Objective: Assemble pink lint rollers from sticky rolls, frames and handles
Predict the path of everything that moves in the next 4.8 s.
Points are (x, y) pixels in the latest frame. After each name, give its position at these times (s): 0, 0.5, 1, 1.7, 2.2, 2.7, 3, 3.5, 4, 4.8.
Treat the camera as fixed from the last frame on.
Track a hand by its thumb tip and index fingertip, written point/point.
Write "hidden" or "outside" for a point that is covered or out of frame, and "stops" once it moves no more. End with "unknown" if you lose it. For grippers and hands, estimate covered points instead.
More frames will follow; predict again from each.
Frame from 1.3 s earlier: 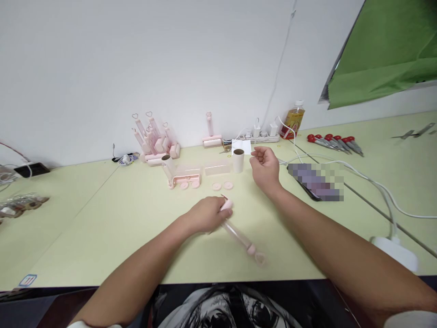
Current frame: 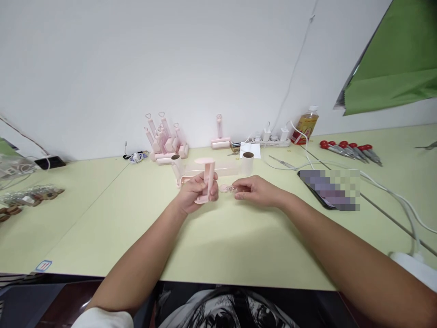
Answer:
pink roller frame: (208, 180) (233, 176) (230, 181) (227, 179) stops
clear handle with pink heart tip: (236, 190) (226, 211) (226, 202) (221, 223) (223, 220) (222, 200) (215, 190) (224, 202) (224, 202) (245, 170)
left hand: (214, 184)/(216, 182) (228, 173)/(227, 176) (225, 178)/(224, 178) (236, 187)/(232, 188) (233, 184)/(229, 186) (221, 195)/(217, 203) (202, 177)/(200, 186) (223, 206)/(220, 203) (224, 206)/(217, 209) (222, 196)/(207, 199)
right hand: (234, 197)/(231, 195) (222, 216)/(227, 215) (221, 204)/(231, 207) (222, 233)/(232, 228) (223, 229)/(233, 225) (222, 205)/(225, 206) (222, 195)/(229, 201) (220, 193)/(230, 207) (222, 199)/(236, 212) (250, 176)/(258, 183)

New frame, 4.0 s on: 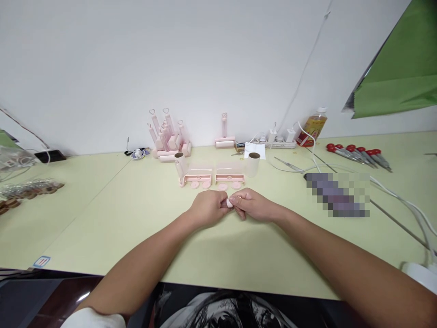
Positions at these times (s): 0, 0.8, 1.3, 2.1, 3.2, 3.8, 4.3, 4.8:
clear handle with pink heart tip: (229, 202) (251, 170) (249, 169) stops
left hand: (229, 206)/(221, 209) (227, 197)/(211, 199) (227, 191)/(221, 196) (237, 199)/(234, 203) (239, 211)/(236, 213) stops
right hand: (228, 200)/(241, 214) (255, 177)/(264, 184) (257, 174)/(257, 178) (251, 171)/(256, 171) (248, 173)/(253, 165) (257, 148)/(257, 145) (226, 120)/(227, 113) (221, 121)/(225, 120)

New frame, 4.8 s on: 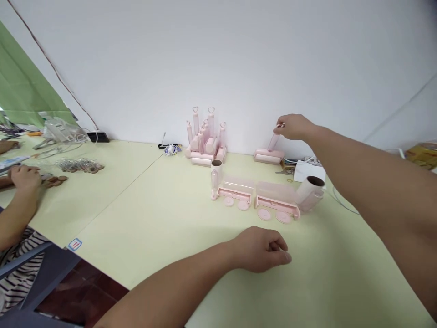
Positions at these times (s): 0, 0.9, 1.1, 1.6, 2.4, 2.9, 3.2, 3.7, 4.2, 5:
pink roller frame: (269, 153) (291, 213) (291, 220) (351, 222) (291, 233) (270, 258) (270, 255) (281, 269) (293, 276) (310, 284)
clear handle with pink heart tip: (275, 136) (362, 201) (377, 258) outside (356, 235) (308, 319) (308, 311) outside outside outside
white sticky roll: (268, 159) (273, 216) (269, 213) (318, 214) (268, 222) (266, 225) (266, 223) (270, 234) (276, 236) (286, 239)
clear roller cover: hidden (301, 259) (285, 234) (267, 227) hidden hidden hidden hidden hidden hidden
left hand: (292, 262)/(286, 257) (284, 233)/(285, 218) (285, 230)/(282, 208) (257, 227)/(253, 206) (294, 229)/(277, 206) (292, 249)/(291, 230) (290, 250)/(289, 231) (295, 269)/(299, 247) (301, 270)/(309, 250) (311, 271)/(322, 249)
right hand: (273, 129)/(279, 128) (346, 232)/(326, 217) (313, 242)/(294, 216) (388, 219)/(348, 212) (308, 244)/(299, 233) (290, 241)/(287, 226) (292, 243)/(293, 226) (298, 265)/(303, 244) (308, 272)/(312, 246) (321, 275)/(326, 249)

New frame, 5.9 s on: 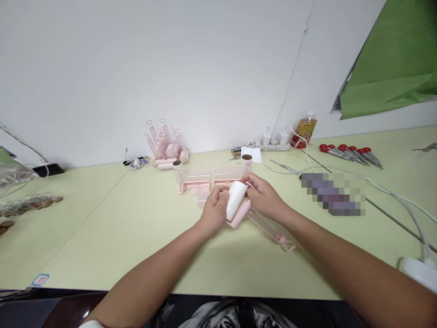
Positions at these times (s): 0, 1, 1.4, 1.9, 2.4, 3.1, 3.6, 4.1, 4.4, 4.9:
pink roller frame: (240, 213) (246, 235) stops
white sticky roll: (236, 199) (224, 186) (223, 186) (225, 189) (224, 190) (229, 190) (237, 188) (234, 193) (214, 186) (202, 186)
pink round end cap: hidden (207, 195) (203, 186) (205, 188) (203, 187) (206, 192) (209, 194) (230, 208) (238, 202) (238, 196)
pink round end cap: hidden (239, 176) (241, 185) (244, 190) (244, 191) (243, 201) (235, 206) (242, 214) (248, 209) (243, 204)
left hand: (229, 189)/(232, 192) (225, 192)/(222, 180) (219, 186)/(204, 179) (222, 189)/(204, 183) (220, 187)/(202, 182) (225, 195)/(209, 189) (211, 181)/(210, 187) (227, 193)/(233, 191) (209, 183)/(206, 181) (201, 182)/(198, 180)
right hand: (247, 191)/(240, 188) (237, 208)/(233, 201) (239, 202)/(237, 201) (241, 190)/(233, 182) (242, 193)/(233, 184) (239, 186)/(230, 188) (233, 194)/(226, 197) (231, 202)/(224, 204) (235, 199)/(234, 201) (238, 201)/(233, 190)

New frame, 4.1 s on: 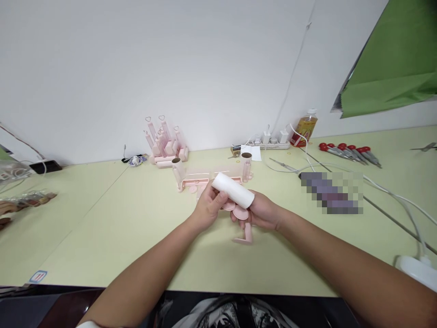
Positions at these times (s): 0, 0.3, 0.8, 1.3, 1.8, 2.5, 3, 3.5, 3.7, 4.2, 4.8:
pink roller frame: (248, 231) (248, 231) (248, 231) (248, 231) (248, 231) (248, 231) (248, 231) (248, 231) (244, 224) (233, 220) (224, 208)
clear handle with pink heart tip: (268, 226) (268, 226) (268, 226) (268, 226) (268, 226) (268, 226) (268, 226) (268, 226) (269, 229) (243, 222) (234, 211)
white sticky roll: (234, 190) (213, 183) (201, 184) (193, 178) (199, 181) (255, 183) (249, 186) stops
clear roller cover: (215, 201) (215, 201) (215, 201) (215, 201) (215, 201) (215, 201) (212, 195) (221, 196) (222, 195) (221, 193) hidden
pink round end cap: (229, 206) (237, 200) (238, 194) (205, 220) (211, 222) stops
pink round end cap: (241, 212) (247, 207) (243, 201) (235, 213) (227, 225) stops
left hand: (227, 190)/(232, 189) (208, 181)/(205, 179) (200, 180)/(197, 178) (190, 171)/(188, 172) (196, 174)/(194, 177) (234, 228)/(231, 221) (227, 210)/(224, 203) (216, 200)/(216, 191) (215, 200)/(219, 192) (214, 189)/(216, 191) (231, 207)/(230, 205)
right hand: (230, 200)/(223, 202) (234, 197)/(233, 199) (238, 199)/(232, 188) (207, 217)/(217, 221) (220, 203)/(218, 208) (254, 178)/(253, 168) (249, 184)/(246, 174) (254, 215)/(265, 213) (266, 235)/(267, 227) (252, 226)/(254, 221) (230, 214)/(224, 197)

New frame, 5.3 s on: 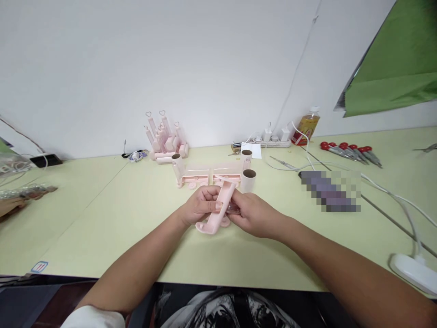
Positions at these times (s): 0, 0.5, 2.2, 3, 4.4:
pink roller frame: (220, 207) (219, 211) (220, 175) (222, 208) (230, 202)
clear handle with pink heart tip: (232, 209) (233, 209) hidden (220, 250) (223, 234)
clear roller cover: hidden hidden (220, 201) (223, 195) (227, 192)
left hand: (225, 207)/(228, 203) (227, 209)/(226, 205) (214, 182)/(208, 189) (219, 186)/(210, 195) (220, 199)/(228, 185)

